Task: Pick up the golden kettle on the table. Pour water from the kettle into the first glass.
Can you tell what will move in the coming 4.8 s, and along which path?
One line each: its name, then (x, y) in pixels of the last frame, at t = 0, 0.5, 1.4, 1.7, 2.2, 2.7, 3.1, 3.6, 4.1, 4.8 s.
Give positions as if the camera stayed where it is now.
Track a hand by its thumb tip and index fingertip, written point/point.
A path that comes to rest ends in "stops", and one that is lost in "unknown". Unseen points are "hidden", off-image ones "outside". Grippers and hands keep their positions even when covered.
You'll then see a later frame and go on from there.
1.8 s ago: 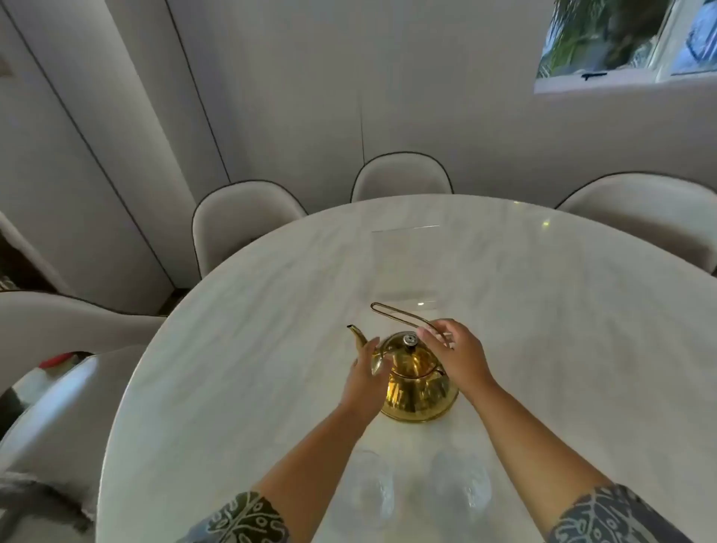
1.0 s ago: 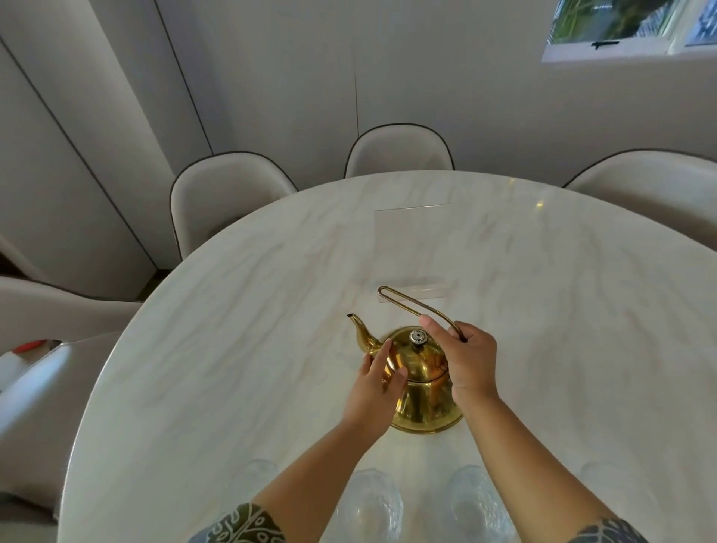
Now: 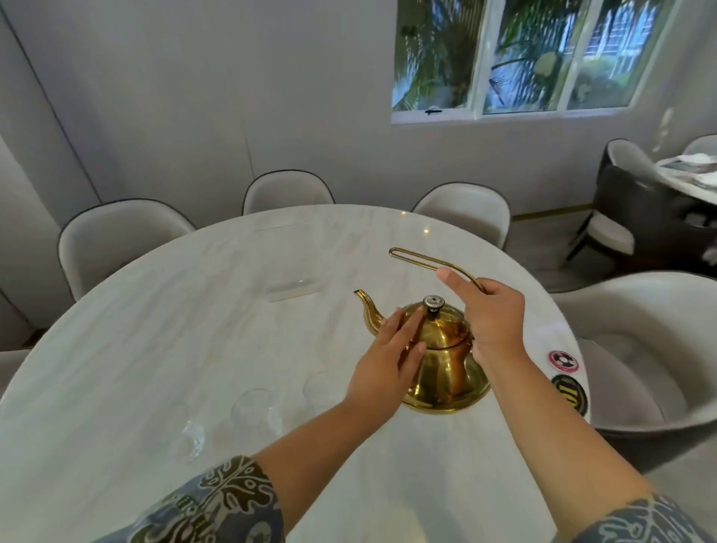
golden kettle: (438, 356) (499, 410) (484, 405) (481, 399) (486, 394) (487, 389) (489, 383) (488, 378) (489, 383) (492, 419)
left hand: (424, 340)/(422, 306) (488, 412)/(484, 364) (474, 406)/(463, 362) (470, 401)/(458, 360) (475, 396)/(461, 355) (475, 389)/(460, 349) (476, 385)/(460, 345) (482, 377)/(462, 340) (478, 385)/(463, 345) (482, 423)/(480, 379)
right hand: (440, 268)/(472, 306) (482, 316)/(492, 310) (438, 319)/(450, 320) (432, 315)/(448, 314) (428, 310)/(443, 310) (421, 308)/(437, 307) (421, 306)/(437, 304) (420, 302)/(437, 299) (426, 301)/(443, 301) (484, 338)/(493, 336)

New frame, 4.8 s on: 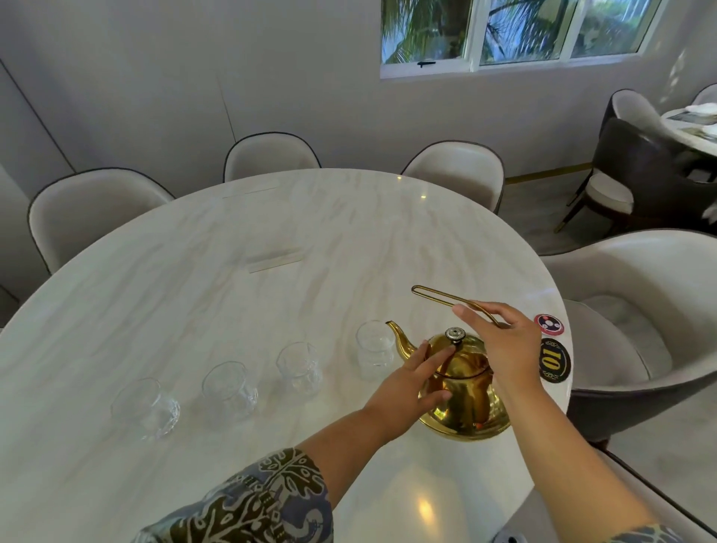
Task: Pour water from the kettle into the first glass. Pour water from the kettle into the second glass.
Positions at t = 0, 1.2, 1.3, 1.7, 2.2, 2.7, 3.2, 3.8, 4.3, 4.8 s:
golden kettle: (462, 386) (358, 417) (355, 415) (347, 402) (346, 394) (347, 387) (346, 381) stops
left hand: (453, 390)/(454, 345) (346, 420)/(345, 361) (343, 417)/(342, 360) (334, 405)/(332, 353) (332, 396)/(327, 347) (333, 390)/(328, 341) (331, 383)/(325, 336) stops
right hand: (456, 304)/(466, 301) (326, 310)/(342, 309) (318, 308)/(336, 307) (296, 303)/(316, 306) (285, 299)/(309, 298) (280, 297)/(304, 300) (273, 292)/(300, 290) (273, 290)/(298, 287) (273, 289)/(298, 285) (276, 290)/(304, 289)

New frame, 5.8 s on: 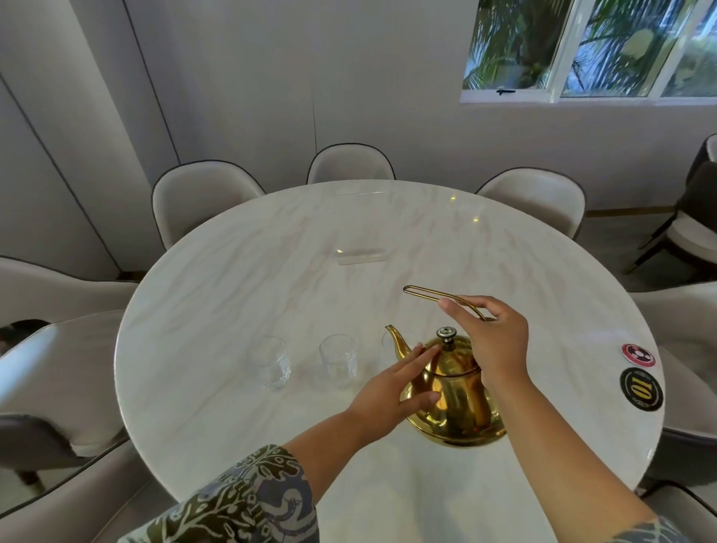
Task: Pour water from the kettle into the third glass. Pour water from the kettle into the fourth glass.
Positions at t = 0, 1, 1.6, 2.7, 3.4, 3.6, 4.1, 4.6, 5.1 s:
golden kettle: (453, 390) (394, 373) (395, 370) (397, 361) (402, 351) (403, 349) (406, 352) (406, 376) (391, 382)
left hand: (440, 392)/(439, 344) (380, 373)/(376, 333) (378, 368)/(374, 331) (379, 360)/(371, 325) (386, 351)/(375, 317) (387, 350)/(375, 316) (392, 350)/(379, 315) (390, 375)/(386, 332) (374, 383)/(373, 335)
right hand: (444, 295)/(452, 296) (353, 282)/(371, 285) (345, 281)/(364, 285) (335, 281)/(354, 280) (335, 279)/(355, 276) (336, 278)/(356, 275) (339, 278)/(359, 274) (371, 283)/(387, 285) (373, 284)/(386, 286)

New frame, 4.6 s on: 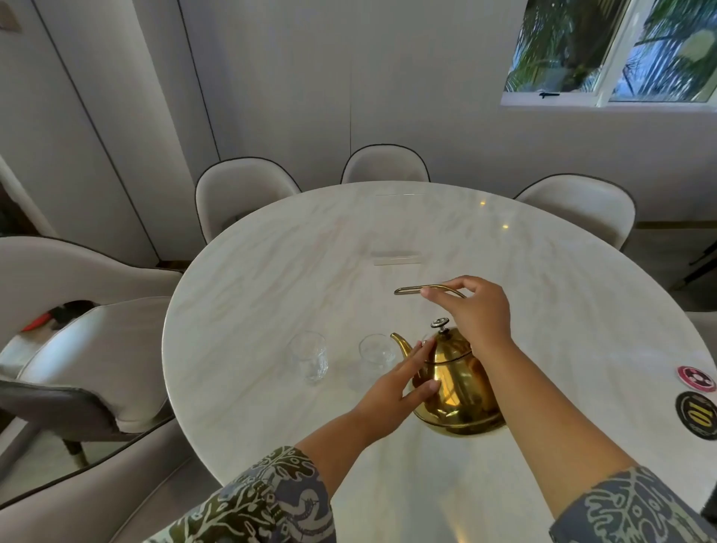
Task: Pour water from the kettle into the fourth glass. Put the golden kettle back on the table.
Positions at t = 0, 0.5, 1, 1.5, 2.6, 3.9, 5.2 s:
golden kettle: (455, 381) (442, 386) (388, 367) (366, 350) (367, 341) (363, 332) (366, 339)
left hand: (438, 379)/(435, 335) (424, 386)/(423, 337) (372, 370)/(368, 326) (351, 351)/(344, 314) (353, 341)/(341, 309) (350, 336)/(336, 307) (355, 341)/(343, 309)
right hand: (423, 284)/(438, 288) (427, 285)/(439, 288) (355, 270)/(369, 273) (314, 264)/(333, 265) (302, 269)/(322, 265) (287, 275)/(309, 269) (298, 271)/(318, 266)

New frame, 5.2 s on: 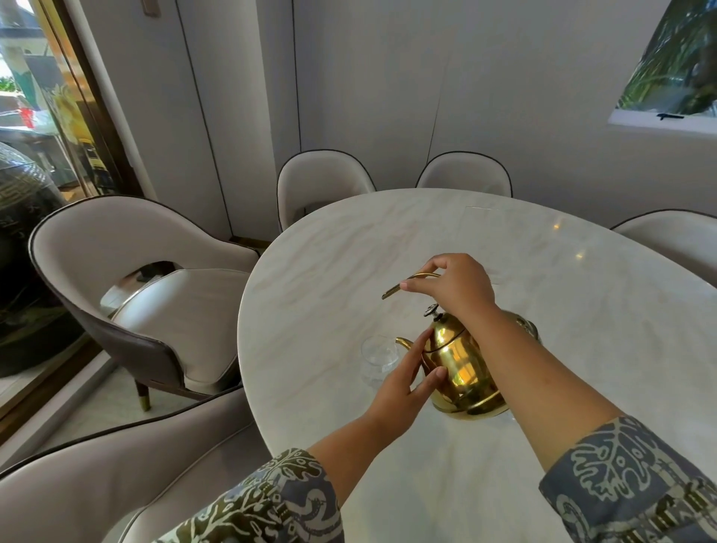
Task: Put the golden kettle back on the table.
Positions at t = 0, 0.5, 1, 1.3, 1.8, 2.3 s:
golden kettle: (462, 364) (463, 383) (473, 369) (503, 328) (511, 297) (490, 313)
left hand: (452, 364)/(438, 326) (448, 383)/(444, 338) (457, 372)/(455, 323) (492, 336)/(484, 286) (498, 305)/(495, 266) (480, 325)/(475, 290)
right hand: (400, 279)/(418, 276) (434, 282)/(449, 286) (477, 266)/(489, 270) (514, 238)/(526, 241) (525, 239)/(532, 240) (498, 268)/(499, 271)

